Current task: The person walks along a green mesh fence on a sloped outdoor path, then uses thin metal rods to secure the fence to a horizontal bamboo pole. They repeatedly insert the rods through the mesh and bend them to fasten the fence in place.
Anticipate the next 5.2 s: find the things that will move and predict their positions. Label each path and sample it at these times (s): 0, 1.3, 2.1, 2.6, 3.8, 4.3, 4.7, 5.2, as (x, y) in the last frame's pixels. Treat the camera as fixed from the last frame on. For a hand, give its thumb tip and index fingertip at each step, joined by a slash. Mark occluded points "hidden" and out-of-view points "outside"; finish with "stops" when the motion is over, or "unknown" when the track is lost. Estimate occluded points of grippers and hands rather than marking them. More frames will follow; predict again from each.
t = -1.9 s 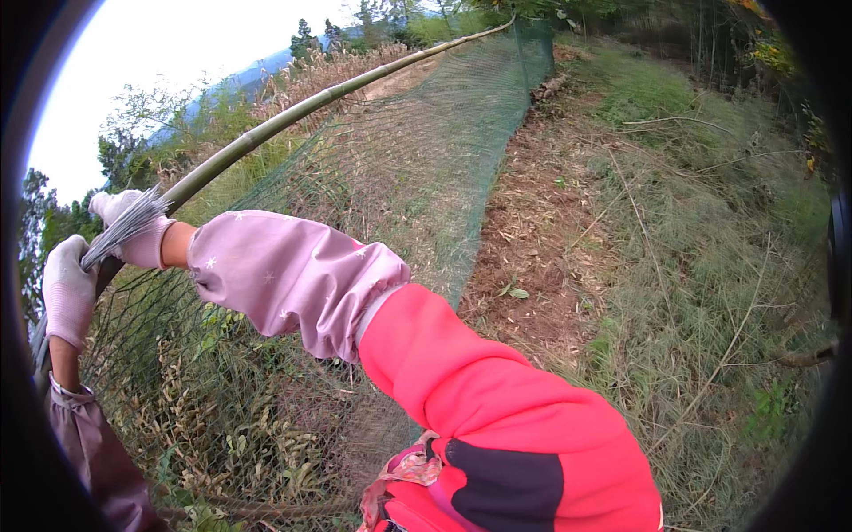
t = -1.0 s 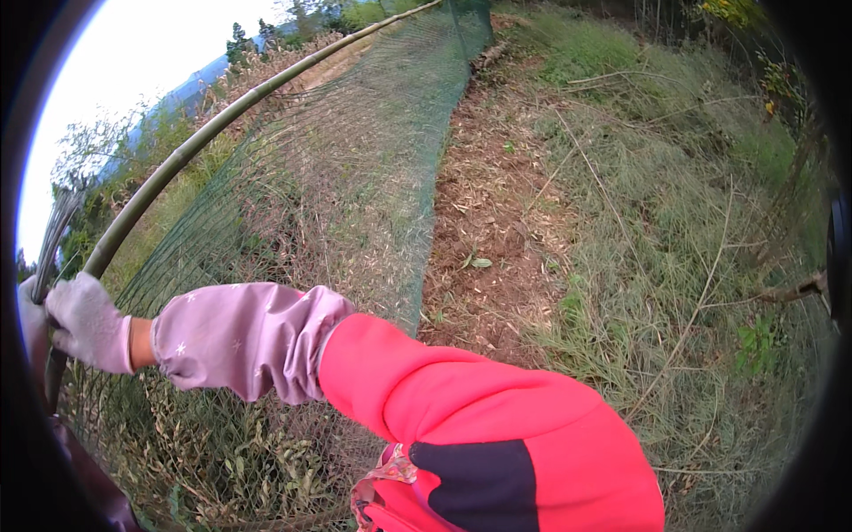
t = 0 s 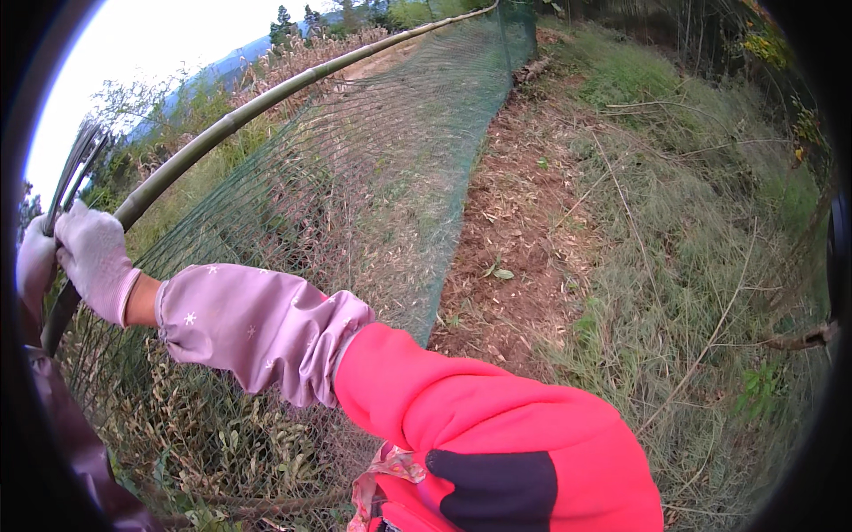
thick bundle of metal wires: (51, 223) (42, 235) (40, 238) (79, 318) hidden (50, 339) (73, 256) (39, 289)
thin wrapped bundle of metal wires: (69, 199) (47, 215) (44, 221) (87, 292) hidden hidden hidden hidden
left hand: (64, 232)/(63, 232) (65, 232)/(63, 237) (59, 232)/(62, 238) (73, 291)/(73, 271) (83, 242)/(78, 244) (66, 236)/(72, 254) (85, 262)/(88, 271) (48, 272)/(49, 257)
right hand: (68, 251)/(69, 239) (94, 294)/(88, 266) (92, 267)/(105, 262) (82, 260)/(86, 250) (102, 291)/(92, 290) (94, 281)/(91, 275) (79, 225)/(81, 222) (102, 196)/(106, 194)

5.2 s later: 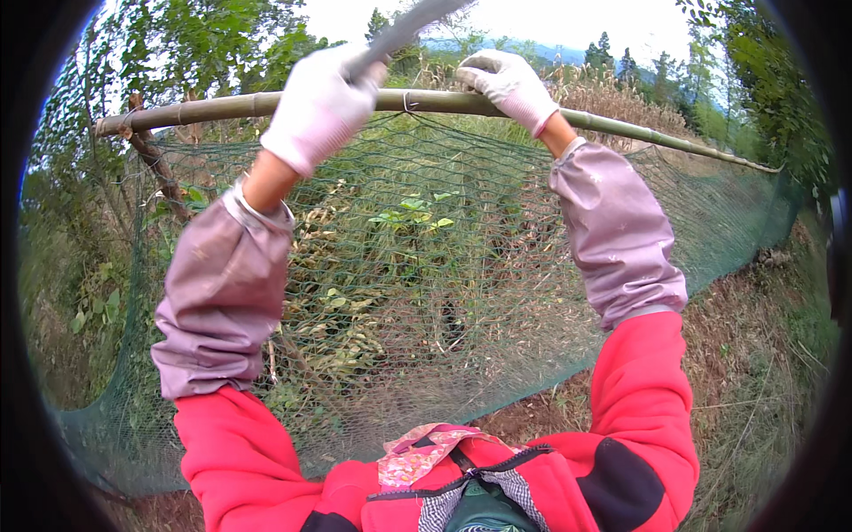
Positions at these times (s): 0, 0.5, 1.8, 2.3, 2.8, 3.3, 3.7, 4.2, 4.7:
thick bundle of metal wires: (357, 66) (395, 52) (226, 118) (315, 347) (375, 384) (371, 392) (385, 384) (383, 377) (374, 377)
thin wrapped bundle of metal wires: hidden hidden (235, 149) (316, 330) (381, 370) (378, 378) (390, 366) hidden hidden
single metal wire tie: (406, 102) hidden (434, 101) (412, 97) hidden hidden hidden hidden hidden
left hand: (382, 67)/(387, 60) (410, 64)/(404, 74) (185, 35)/(221, 2) (342, 329)/(351, 325) (402, 377)/(412, 374) (399, 382)/(409, 382) (406, 377)/(418, 378) (402, 369)/(414, 372) (394, 366)/(405, 365)
right hand: (458, 72)/(457, 74) (390, 124)/(395, 121) (425, 102)/(433, 89) (423, 87)/(416, 85) (432, 80)/(433, 78) (413, 82)/(430, 81) (417, 72)/(431, 70) (437, 59)/(439, 51) (456, 56)/(453, 48)

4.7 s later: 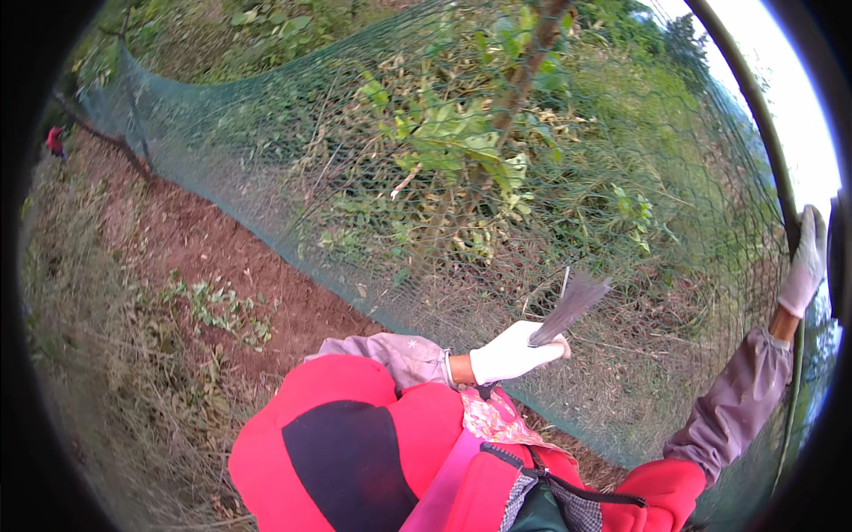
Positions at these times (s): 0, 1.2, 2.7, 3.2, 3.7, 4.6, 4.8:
thick bundle of metal wires: (539, 338) (498, 316) (667, 481) (693, 484) (691, 482) (718, 480) (722, 467)
thin wrapped bundle of metal wires: hidden (509, 305) hidden hidden (693, 485) hidden hidden
left hand: (568, 352)/(570, 357) (533, 305)/(535, 312) (677, 487)/(672, 493) (699, 491)/(693, 493) (697, 493)/(694, 494) (717, 486)/(716, 483) (719, 475)/(718, 474)
right hand: (811, 220)/(811, 206) (468, 381)/(469, 369) (627, 503)/(609, 505) (665, 501)/(650, 503) (665, 503)/(657, 505) (679, 509)/(678, 507) (677, 512)/(676, 510)

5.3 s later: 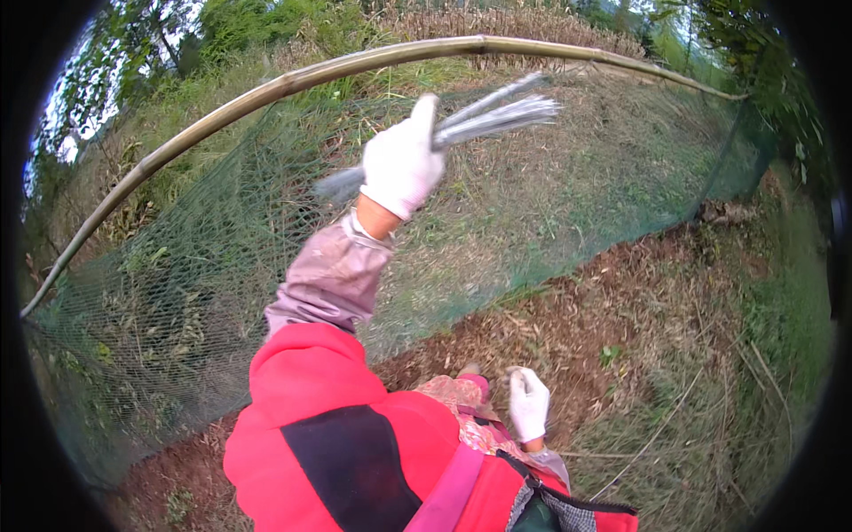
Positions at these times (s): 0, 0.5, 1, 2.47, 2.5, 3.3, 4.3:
thick bundle of metal wires: (433, 142) (413, 165) (448, 144) (415, 118) (415, 118) (506, 226) (605, 255)
thin wrapped bundle of metal wires: (439, 128) (418, 146) (452, 124) (421, 97) (421, 97) hidden (624, 249)
left hand: (431, 144)/(431, 114) (399, 167)/(410, 142) (429, 149)/(440, 128) (419, 109)/(417, 97) (419, 109)/(416, 96) (526, 224)/(524, 250) (620, 246)/(617, 262)
right hand: (513, 375)/(507, 372) (525, 280)/(519, 279) (530, 143)/(533, 134) (507, 114)/(507, 83) (507, 114)/(507, 82) (568, 166)/(538, 153) (640, 223)/(630, 228)

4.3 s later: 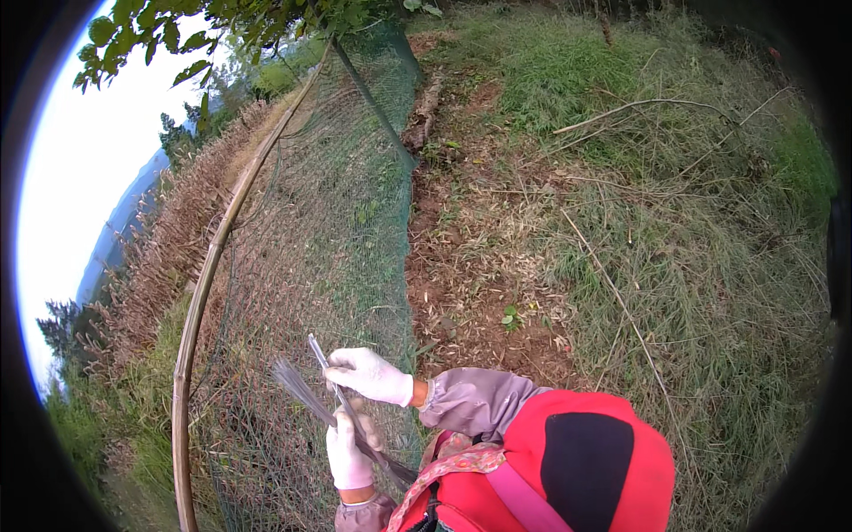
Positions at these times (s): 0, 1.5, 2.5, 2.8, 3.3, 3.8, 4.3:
thick bundle of metal wires: (343, 428) (267, 405) (305, 429) (331, 439) (397, 343) (452, 252) (493, 187)
thin wrapped bundle of metal wires: (346, 403) (263, 396) (324, 389) (362, 363) (404, 298) (468, 242) (507, 190)
left hand: (339, 414)/(357, 406) (258, 401)/(269, 376) (300, 420)/(318, 396) (317, 421)/(334, 417) (374, 321)/(400, 314) (440, 237)/(457, 236) (496, 181)/(502, 186)
right hand: (327, 375)/(330, 380) (329, 427)/(334, 419) (362, 428)/(377, 427) (388, 408)/(398, 413) (444, 326)/(442, 334) (496, 268)/(493, 274) (509, 216)/(512, 224)

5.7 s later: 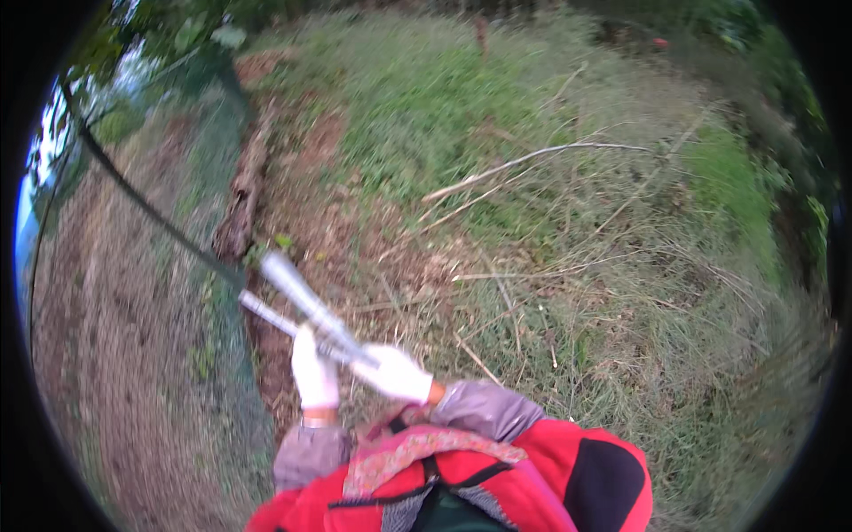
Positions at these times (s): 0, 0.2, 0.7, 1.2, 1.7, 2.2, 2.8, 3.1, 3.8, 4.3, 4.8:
thick bundle of metal wires: (326, 323) (401, 279) (343, 288) (261, 238) (211, 243) (188, 253) (195, 218) (200, 199) (222, 143) (225, 132) (244, 149)
thin wrapped bundle of metal wires: (306, 335) (330, 328) (324, 303) (252, 245) (201, 253) (176, 261) (185, 223) (192, 204) (218, 147) (220, 135) (236, 152)
left hand: (303, 329)/(317, 321) (312, 310)/(323, 309) (317, 284)/(329, 278) (255, 234)/(264, 233) (201, 243)/(208, 237) (176, 252)/(179, 248) (186, 216)/(187, 212) (189, 198)/(195, 194) (223, 142)/(226, 146) (229, 132)/(231, 136) (244, 149)/(248, 156)
right hand: (353, 367)/(354, 364) (393, 307)/(388, 318) (356, 303)/(361, 316) (274, 254)/(285, 259) (229, 250)/(239, 259) (209, 258)/(218, 262) (217, 225)/(225, 233) (225, 206)/(229, 215) (245, 163)/(246, 169) (251, 138)/(251, 141) (246, 144)/(246, 150)

